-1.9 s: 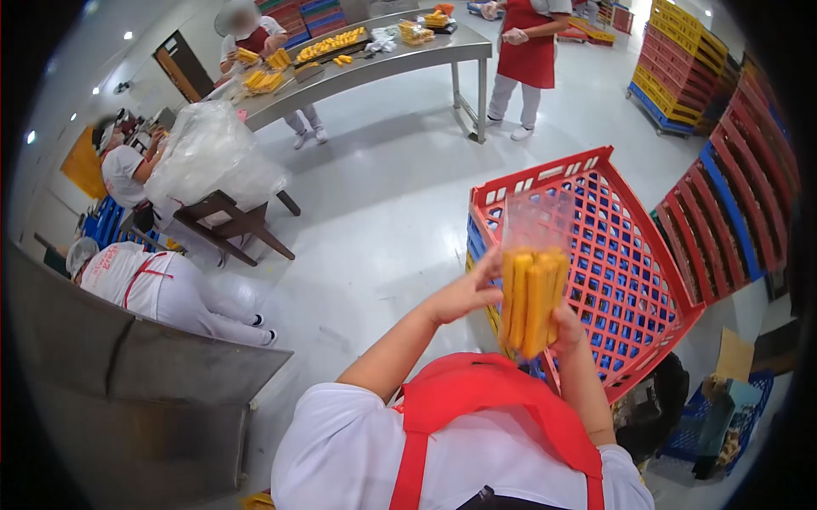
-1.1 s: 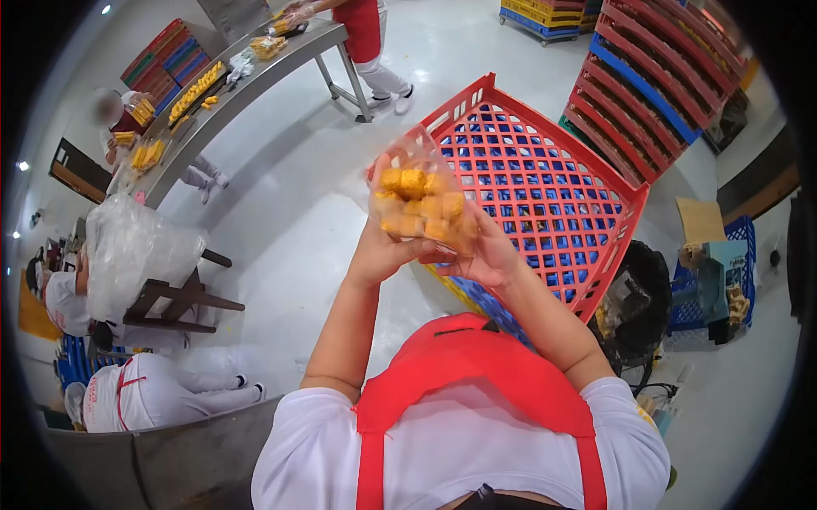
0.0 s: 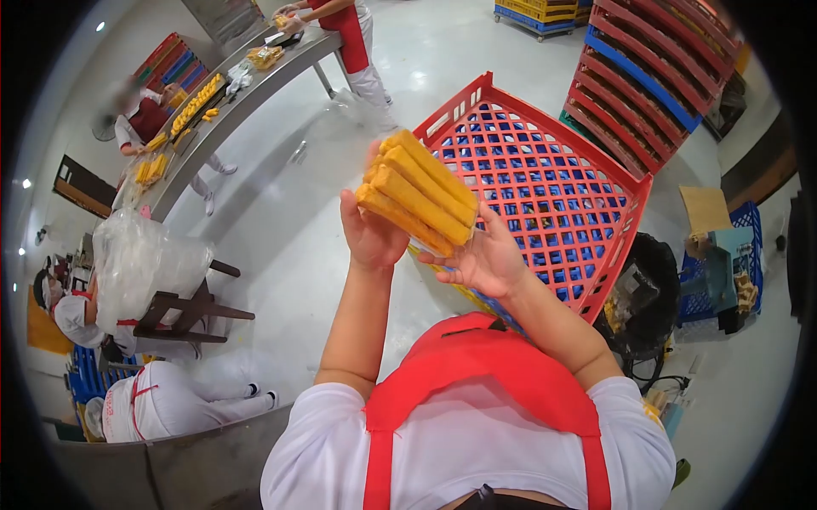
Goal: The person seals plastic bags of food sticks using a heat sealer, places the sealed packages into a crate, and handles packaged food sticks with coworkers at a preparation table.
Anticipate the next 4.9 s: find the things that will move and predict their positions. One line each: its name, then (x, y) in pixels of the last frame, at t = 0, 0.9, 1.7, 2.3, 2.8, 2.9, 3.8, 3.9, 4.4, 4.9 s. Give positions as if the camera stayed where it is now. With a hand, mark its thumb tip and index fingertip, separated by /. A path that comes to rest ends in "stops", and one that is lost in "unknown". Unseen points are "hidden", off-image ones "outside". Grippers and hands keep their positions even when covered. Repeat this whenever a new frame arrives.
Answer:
clear bag of yellow food sticks: (416, 191) (399, 195) (454, 197) (403, 212) (384, 253) (399, 250) (416, 177) (424, 191) (474, 249) (436, 176)
left hand: (340, 189)/(380, 144) (352, 203)/(386, 149) (490, 245)/(425, 150) (410, 212)/(356, 186) (366, 237)/(384, 214) (369, 216)/(400, 198) (366, 173)/(404, 139) (413, 211)/(411, 140) (449, 273)/(457, 189) (427, 191)/(425, 151)
right hand: (483, 200)/(430, 213) (473, 206)/(429, 198) (503, 186)/(460, 182) (446, 234)/(428, 211) (394, 236)/(384, 192) (382, 207)/(366, 167) (460, 193)/(449, 163) (461, 235)/(439, 187) (476, 257)/(459, 211) (479, 210)/(477, 157)

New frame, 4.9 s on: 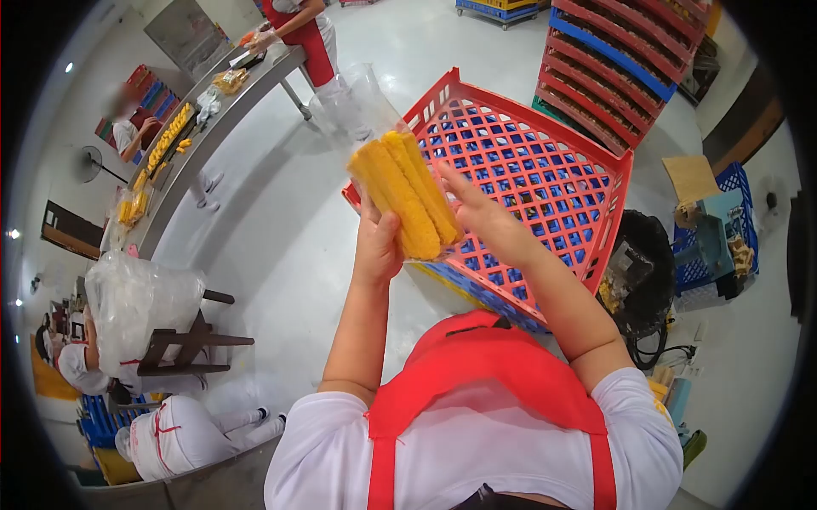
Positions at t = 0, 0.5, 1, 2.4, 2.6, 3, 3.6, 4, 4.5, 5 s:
clear bag of yellow food sticks: (401, 191) (413, 205) (426, 236) (485, 202) (538, 228) (603, 321) (660, 438) (652, 461) (650, 467) (632, 484)
left hand: (391, 211)/(388, 166) (415, 203)/(419, 176) (391, 224)/(422, 208) (467, 188)/(504, 186) (525, 212)/(533, 193) (607, 305)/(621, 296) (665, 437)/(677, 414) (674, 449)/(676, 440) (677, 449)/(679, 442) (659, 467)/(658, 467)
right hand: (449, 222)/(442, 165) (450, 230)/(440, 187) (423, 206)/(415, 184) (521, 185)/(488, 180) (567, 219)/(542, 200) (628, 328)/(623, 306) (667, 447)/(678, 439) (671, 465)/(672, 460) (668, 472)/(667, 467) (650, 484)/(651, 485)

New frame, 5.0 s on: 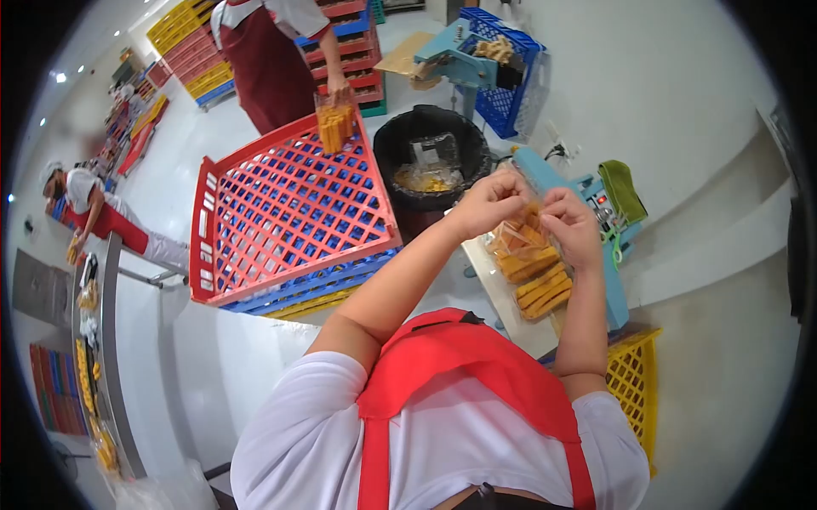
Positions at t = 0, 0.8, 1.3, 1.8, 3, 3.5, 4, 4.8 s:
clear bag of yellow food sticks: (523, 240) (297, 236) (277, 250) (286, 282) (319, 206) (296, 197) (341, 198) (437, 219)
left hand: (523, 199)/(523, 202) (272, 210)/(264, 213) (264, 233)/(265, 225) (262, 286)/(261, 277) (283, 448)/(269, 452) (275, 215)/(262, 193) (329, 178)/(336, 174) (440, 227)/(423, 166)
right hand: (544, 219)/(544, 218) (298, 199)/(298, 177) (275, 220)/(270, 200) (278, 255)/(269, 242) (318, 178)/(317, 161) (299, 178)/(297, 158) (344, 174)/(347, 151) (459, 175)/(464, 158)

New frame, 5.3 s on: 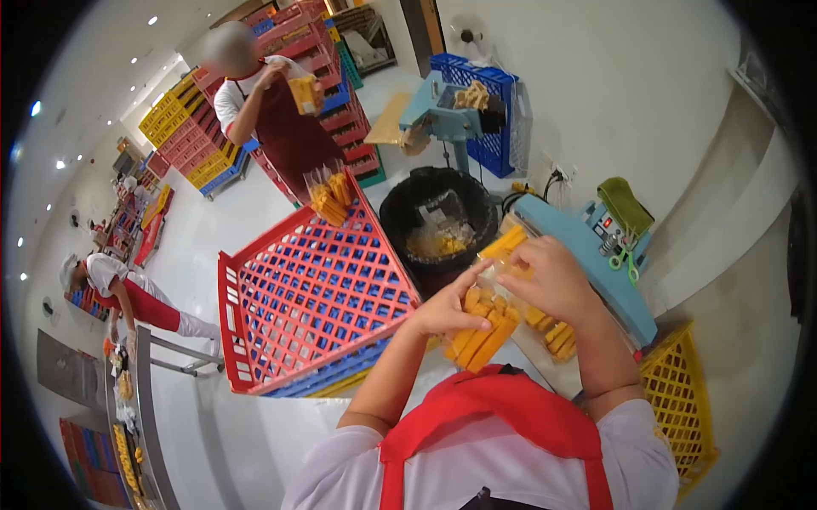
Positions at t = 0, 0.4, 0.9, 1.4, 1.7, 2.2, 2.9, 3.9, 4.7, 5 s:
clear bag of yellow food sticks: (483, 325) (437, 282) (432, 235) (422, 235) (406, 264) (352, 343) (391, 277) (391, 250) (344, 281) (367, 276)
left hand: (488, 325)/(490, 260) (451, 291)/(456, 223) (397, 230)/(436, 226) (376, 209)/(413, 211) (368, 245)/(392, 238) (319, 347)/(343, 329) (356, 334)/(351, 324) (356, 259)/(377, 243) (340, 284)/(309, 246) (351, 274)/(333, 236)
right hand: (508, 278)/(520, 262) (467, 250)/(487, 244) (455, 188)/(454, 195) (451, 242)/(445, 212) (445, 274)/(432, 241) (379, 329)/(376, 330) (408, 243)/(403, 253) (443, 253)/(421, 233) (408, 202)/(402, 212) (398, 277)/(372, 282)

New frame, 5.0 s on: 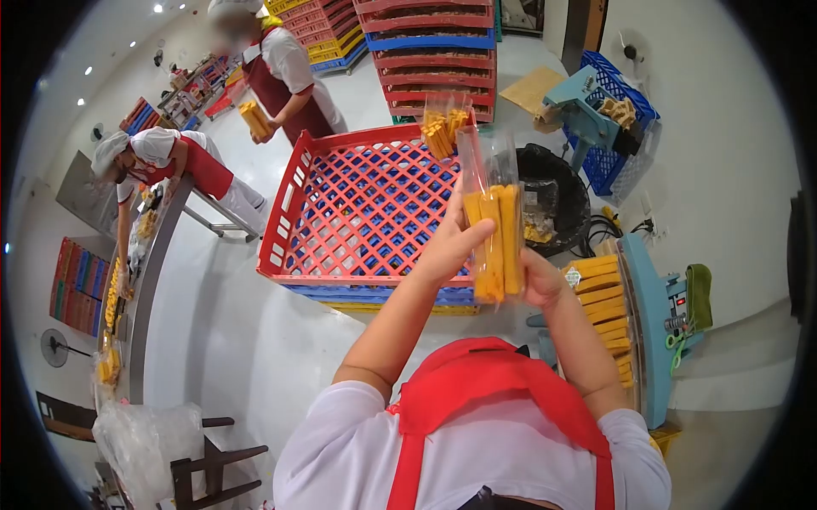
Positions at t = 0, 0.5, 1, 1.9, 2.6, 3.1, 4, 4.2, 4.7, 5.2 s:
clear bag of yellow food sticks: (494, 236) (480, 206) (478, 188) (517, 206) (543, 219) (636, 286) (623, 310) (635, 316) (630, 324) (630, 325)
left hand: (494, 229)/(478, 176) (476, 196)/(443, 162) (452, 168)/(453, 142) (486, 165)/(513, 164) (533, 202)/(518, 170) (636, 274)/(637, 252) (640, 288)/(640, 288) (648, 284)/(648, 290) (653, 304)/(651, 308) (655, 294)/(653, 296)
right hand: (523, 253)/(487, 241) (516, 219)/(514, 176) (506, 178)/(474, 168) (530, 158)/(520, 152) (551, 210)/(565, 181) (655, 286)/(664, 276) (651, 306)/(653, 301) (658, 314)/(660, 309) (649, 336)/(656, 328) (667, 317)/(671, 316)

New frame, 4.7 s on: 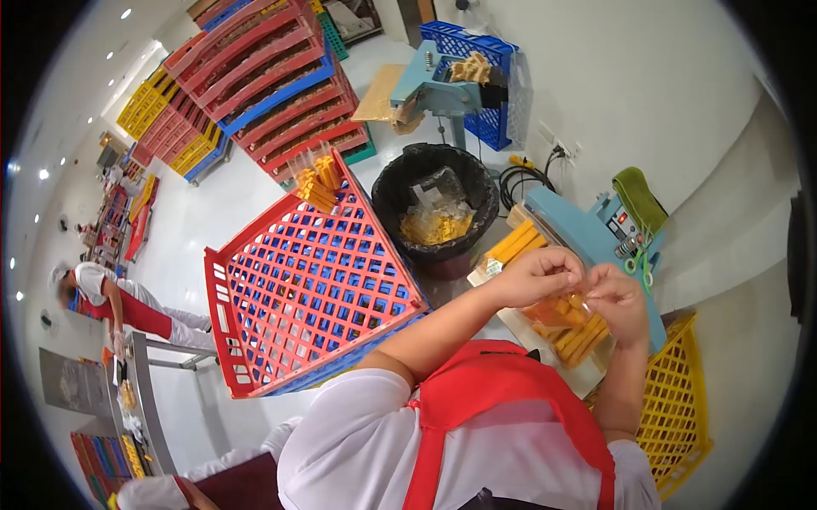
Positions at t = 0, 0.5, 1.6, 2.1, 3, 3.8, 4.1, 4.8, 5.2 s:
clear bag of yellow food sticks: (559, 310) (564, 304) (561, 306) (573, 307) (605, 403) (618, 371) (604, 360) stops
left hand: (576, 277)/(576, 281) (576, 260)/(575, 262) (564, 272)/(577, 270) (581, 272)/(588, 267) (628, 381)/(633, 368) (635, 343)/(630, 336) (576, 359)/(588, 348) (495, 308)/(503, 297) (505, 306)/(515, 296)
right hand: (590, 308)/(592, 297) (604, 272)/(607, 268) (591, 273)/(588, 267) (588, 275)/(585, 276) (640, 381)/(636, 382) (636, 360)/(637, 354) (626, 354)/(628, 350) stops

